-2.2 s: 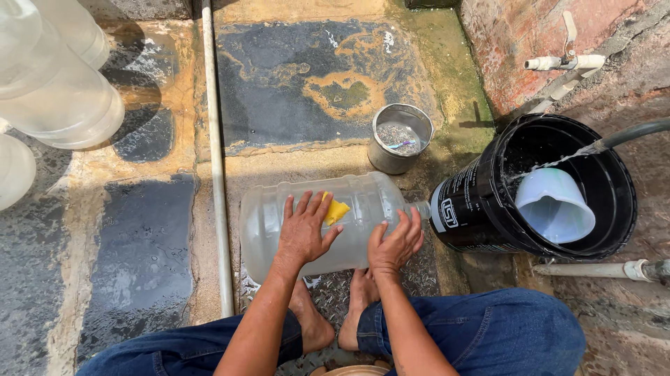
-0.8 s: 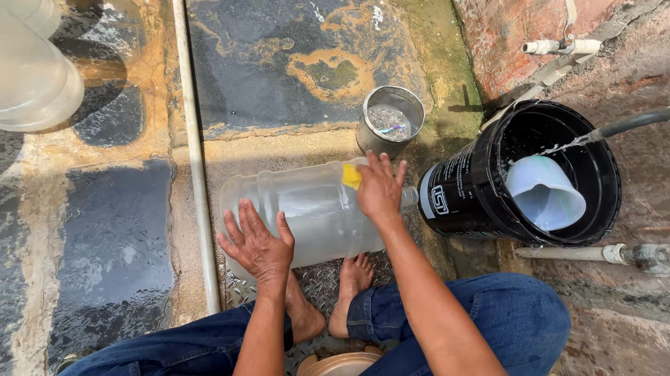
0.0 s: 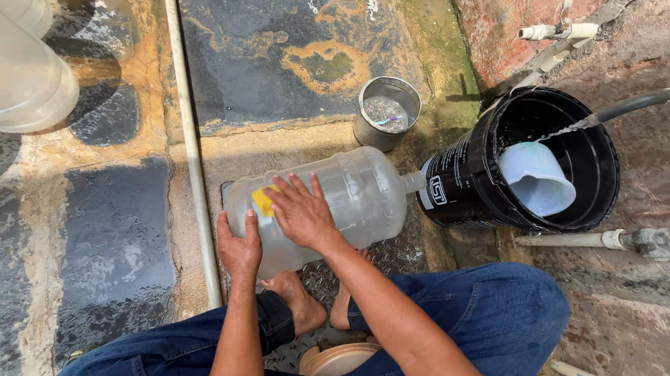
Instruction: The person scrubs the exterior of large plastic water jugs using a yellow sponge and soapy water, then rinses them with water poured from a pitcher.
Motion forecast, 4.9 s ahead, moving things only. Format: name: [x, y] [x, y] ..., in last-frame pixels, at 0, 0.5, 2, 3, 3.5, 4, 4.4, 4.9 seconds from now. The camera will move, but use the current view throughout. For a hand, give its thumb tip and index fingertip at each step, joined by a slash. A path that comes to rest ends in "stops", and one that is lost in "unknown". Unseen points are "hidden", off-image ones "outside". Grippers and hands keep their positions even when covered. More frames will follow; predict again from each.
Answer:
large clear plastic water jug: [317, 209] [296, 202] [325, 217] [336, 182] [379, 201] [381, 202] [373, 199] [364, 189]
yellow sponge: [266, 201] [385, 179] [404, 192] [391, 110] [369, 107] [384, 135] [396, 156] [371, 184]
left hand: [250, 212]/[222, 210] [239, 232]/[203, 225] [271, 238]/[240, 217] [296, 198]/[248, 140] [345, 208]/[280, 154] [344, 205]/[281, 157] [338, 203]/[281, 156] [333, 195]/[277, 151]
right hand: [278, 210]/[269, 190] [390, 189]/[386, 183] [395, 192]/[400, 193] [397, 120]/[390, 93] [365, 129]/[363, 89] [368, 141]/[377, 86] [396, 174]/[396, 122] [381, 182]/[373, 176]

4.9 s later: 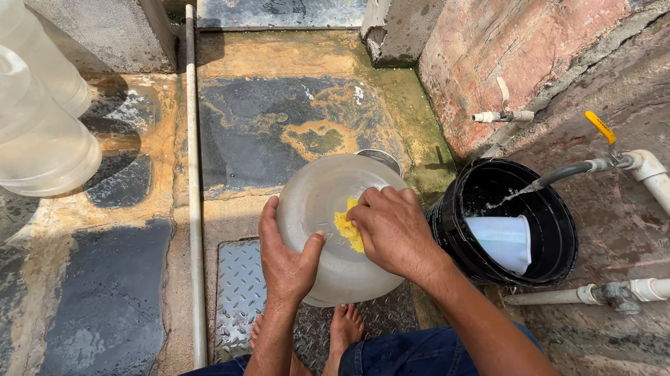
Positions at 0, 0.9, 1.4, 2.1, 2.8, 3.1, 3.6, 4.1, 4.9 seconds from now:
large clear plastic water jug: [345, 231] [360, 241] [354, 249] [351, 251] [356, 244] [348, 256] [339, 250] [338, 242] [345, 228]
yellow sponge: [350, 226] [387, 183] [334, 179] [383, 193] [404, 211] [370, 189] [376, 210] [350, 219] [349, 210]
pale blue plastic pitcher: [499, 242] [499, 242] [499, 242] [499, 242] [499, 242] [499, 242] [499, 242] [499, 242] [483, 234]
left hand: [320, 235]/[275, 199] [329, 242]/[284, 206] [346, 207]/[322, 155] [342, 224]/[324, 166] [319, 221]/[292, 175] [342, 218]/[314, 169] [322, 205]/[293, 174] [308, 191]/[294, 167] [340, 221]/[345, 201]
right hand: [358, 223]/[352, 218] [399, 189]/[398, 171] [349, 185]/[342, 157] [392, 203]/[392, 181] [405, 228]/[419, 194] [374, 203]/[375, 168] [384, 228]/[375, 188] [353, 240]/[343, 216] [505, 230]/[504, 232]

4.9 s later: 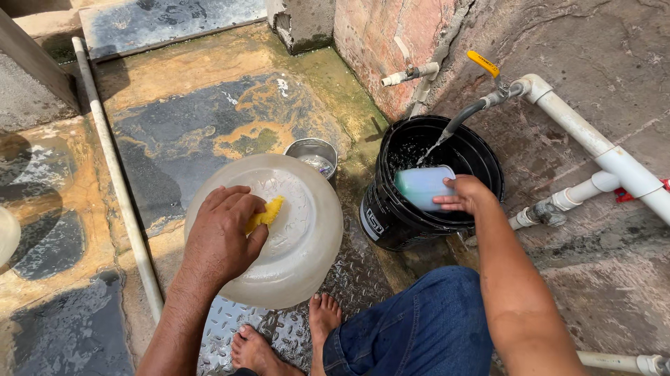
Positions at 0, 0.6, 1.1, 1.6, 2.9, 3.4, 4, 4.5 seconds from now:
large clear plastic water jug: [267, 232] [263, 236] [269, 241] [267, 237] [287, 239] [290, 234] [274, 233] [292, 246]
yellow sponge: [266, 213] [257, 200] [266, 201] [275, 201] [288, 170] [243, 186] [308, 177] [310, 179]
pale blue plastic pitcher: [425, 188] [443, 184] [409, 179] [452, 215] [415, 205] stops
left hand: [260, 227]/[259, 206] [283, 217]/[274, 195] [263, 205]/[280, 185] [275, 199]/[274, 185] [245, 205]/[242, 173] [250, 197]/[226, 155] [224, 210]/[196, 181] [262, 216]/[239, 175]
right hand: [443, 178]/[443, 180] [444, 212]/[468, 185] [417, 202]/[441, 175] [393, 181]/[397, 154] [289, 180]/[289, 161] [259, 185]/[250, 175] [308, 168]/[312, 148] [319, 171]/[317, 154]

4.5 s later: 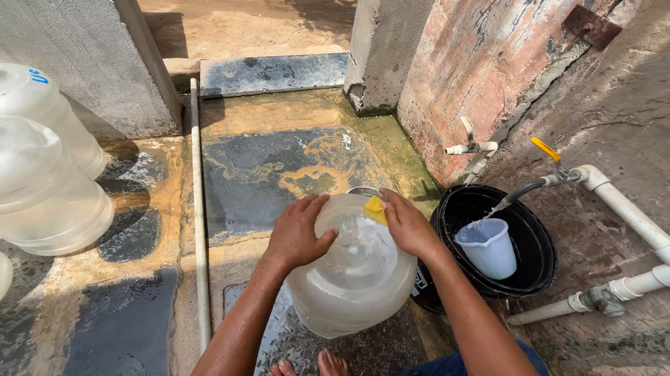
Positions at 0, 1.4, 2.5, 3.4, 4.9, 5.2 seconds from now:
large clear plastic water jug: [351, 264] [358, 248] [338, 249] [352, 252] [343, 256] [350, 252]
yellow sponge: [376, 210] [400, 215] [383, 237] [366, 217] [359, 202] [381, 196]
left hand: [334, 230]/[322, 193] [352, 223]/[333, 187] [309, 214]/[290, 189] [326, 208]/[315, 187] [339, 224]/[323, 185] [336, 222]/[318, 191]
right hand: [387, 204]/[385, 191] [404, 213]/[404, 193] [391, 237]/[399, 212] [371, 249]/[361, 229] [359, 203]/[363, 193] [381, 206]/[384, 190]

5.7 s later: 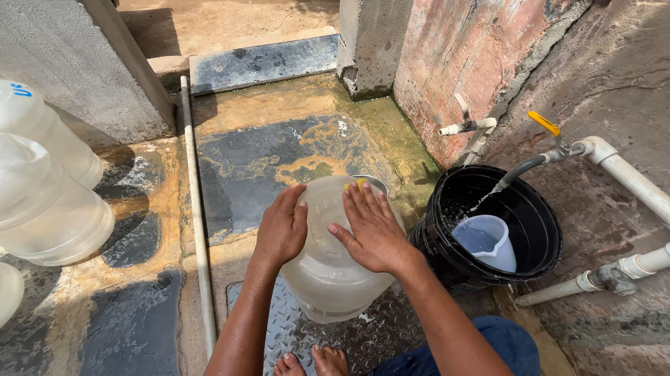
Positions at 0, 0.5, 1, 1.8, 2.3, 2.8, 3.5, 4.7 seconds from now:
yellow sponge: [356, 185] [347, 228] [322, 203] [442, 233] [504, 248] [499, 247] [491, 246] [390, 229]
pale blue plastic pitcher: [485, 243] [485, 243] [485, 243] [487, 236] [486, 227] [428, 191] [484, 238] [485, 239]
left hand: [303, 204]/[302, 185] [304, 206]/[302, 186] [307, 209]/[306, 190] [357, 224]/[341, 191] [368, 226]/[350, 198] [363, 220]/[359, 191] [317, 213]/[300, 183] [301, 214]/[281, 185]
right hand: [332, 231]/[350, 193] [336, 261]/[340, 228] [316, 234]/[317, 198] [493, 230]/[512, 229] [511, 228]/[510, 218] [449, 188]/[453, 152] [489, 217]/[519, 210] [387, 241]/[400, 213]

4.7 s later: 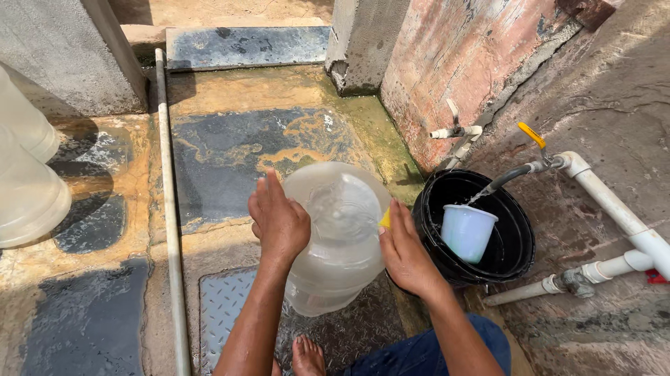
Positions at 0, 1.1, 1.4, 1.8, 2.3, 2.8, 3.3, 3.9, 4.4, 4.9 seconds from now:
large clear plastic water jug: [332, 239] [341, 240] [336, 254] [315, 247] [265, 284] [269, 304] [298, 273] [323, 285] [326, 280] [290, 277]
yellow sponge: [386, 218] [348, 165] [347, 181] [371, 221] [378, 218] [385, 216] [392, 214] [321, 228] [355, 285] [327, 254]
left hand: [297, 202]/[275, 172] [317, 196]/[298, 172] [306, 208]/[289, 184] [271, 213]/[252, 191] [178, 242]/[180, 242] [195, 273]/[187, 272] [218, 274]/[205, 267] [324, 242]/[318, 211] [363, 232]/[343, 216] [247, 246]/[218, 244]
right hand: [384, 231]/[396, 202] [335, 180]/[352, 150] [348, 190]/[346, 172] [378, 225]/[362, 215] [342, 260]/[327, 261] [343, 260]/[328, 271] [385, 203]/[380, 210] [319, 239]/[323, 224] [357, 286]/[366, 254] [331, 259]/[327, 232]

